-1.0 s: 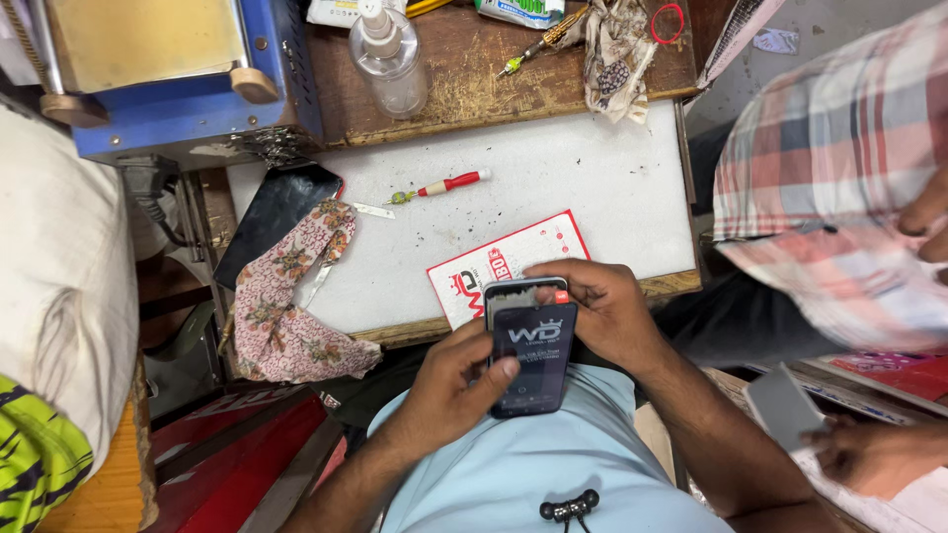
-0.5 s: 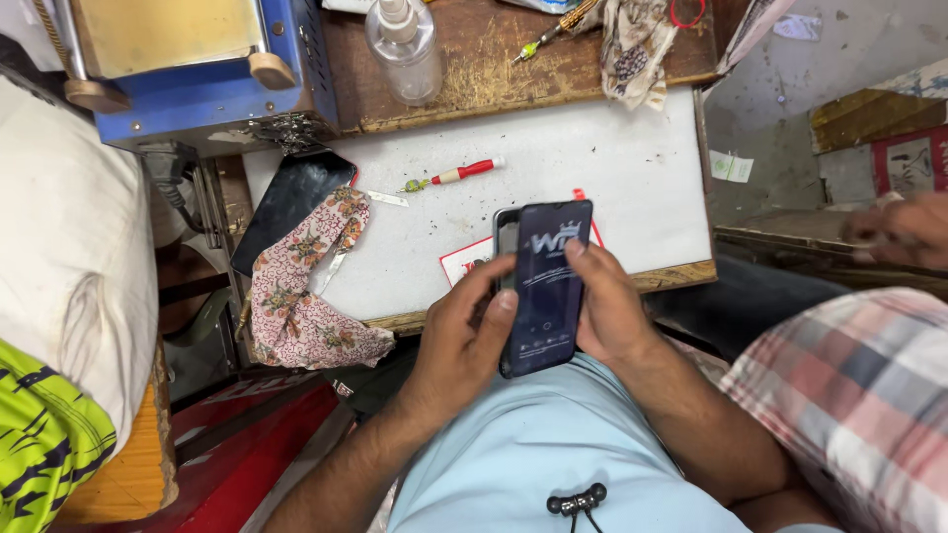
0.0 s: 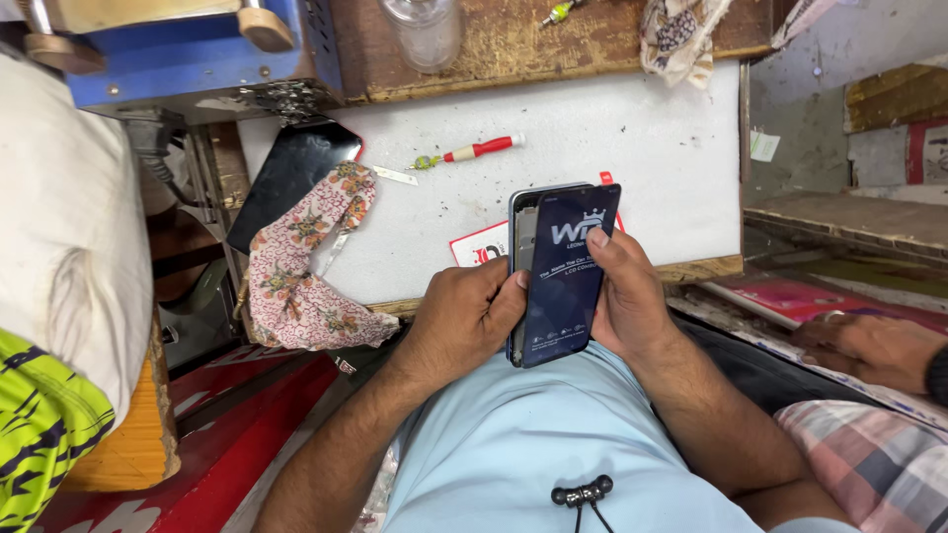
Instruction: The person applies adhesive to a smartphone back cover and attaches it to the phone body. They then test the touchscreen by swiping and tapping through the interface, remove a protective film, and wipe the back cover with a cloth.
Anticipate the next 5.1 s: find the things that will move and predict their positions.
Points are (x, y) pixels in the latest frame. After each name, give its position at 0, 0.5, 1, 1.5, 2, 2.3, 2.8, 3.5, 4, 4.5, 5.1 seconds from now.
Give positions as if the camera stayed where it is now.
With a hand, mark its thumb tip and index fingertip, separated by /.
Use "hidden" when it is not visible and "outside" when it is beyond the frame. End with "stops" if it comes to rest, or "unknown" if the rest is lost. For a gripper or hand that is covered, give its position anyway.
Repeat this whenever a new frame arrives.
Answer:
smartphone with loose WD-branded screen: (563, 274) (581, 260) (583, 247) (529, 248) (491, 212) (493, 227) (482, 248) (477, 254) (504, 267) (516, 237) (510, 224)
left hand: (528, 278)/(516, 296) (527, 335)/(508, 341) (528, 341)/(510, 347) (525, 259)/(545, 249) (464, 222)/(500, 203) (468, 238)/(504, 222) (453, 271)/(488, 241) (457, 277)/(487, 256) (487, 282)/(511, 259) (495, 237)/(519, 240) (493, 227)/(518, 232)
right hand: (599, 233)/(553, 232) (624, 215)/(577, 214) (625, 204)/(580, 204) (565, 201)/(523, 213) (581, 334)/(570, 341) (589, 324)/(571, 338) (602, 315)/(595, 308) (586, 319)/(571, 288) (579, 302)/(582, 280) (580, 311)/(561, 268) (533, 335)/(531, 277)

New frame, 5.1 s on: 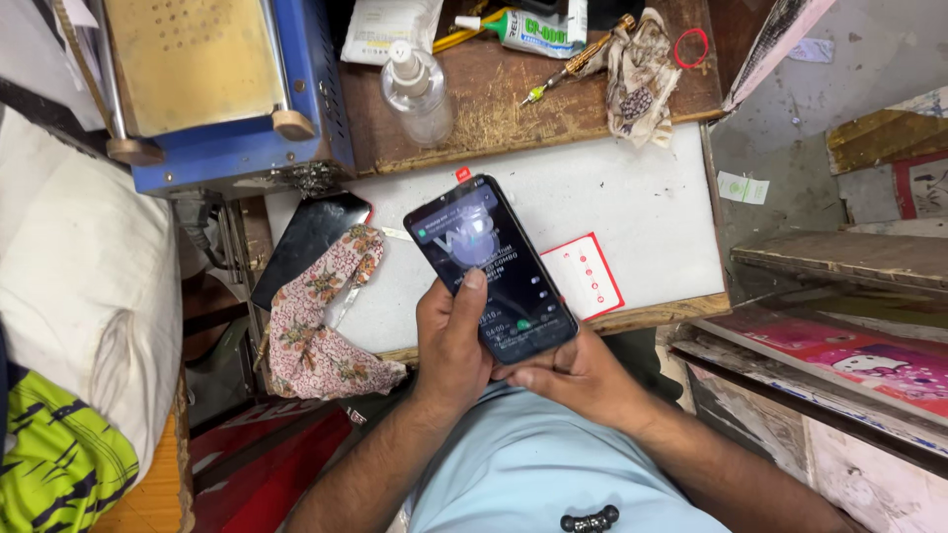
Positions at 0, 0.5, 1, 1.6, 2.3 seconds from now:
left hand: (472, 274)/(496, 277) (461, 278)/(510, 274) (441, 272)/(495, 264) (432, 290)/(473, 251) (417, 281)/(447, 243)
right hand: (523, 371)/(517, 317) (537, 356)/(545, 284) (552, 371)/(552, 288) (553, 367)/(557, 298) (557, 365)/(551, 301)

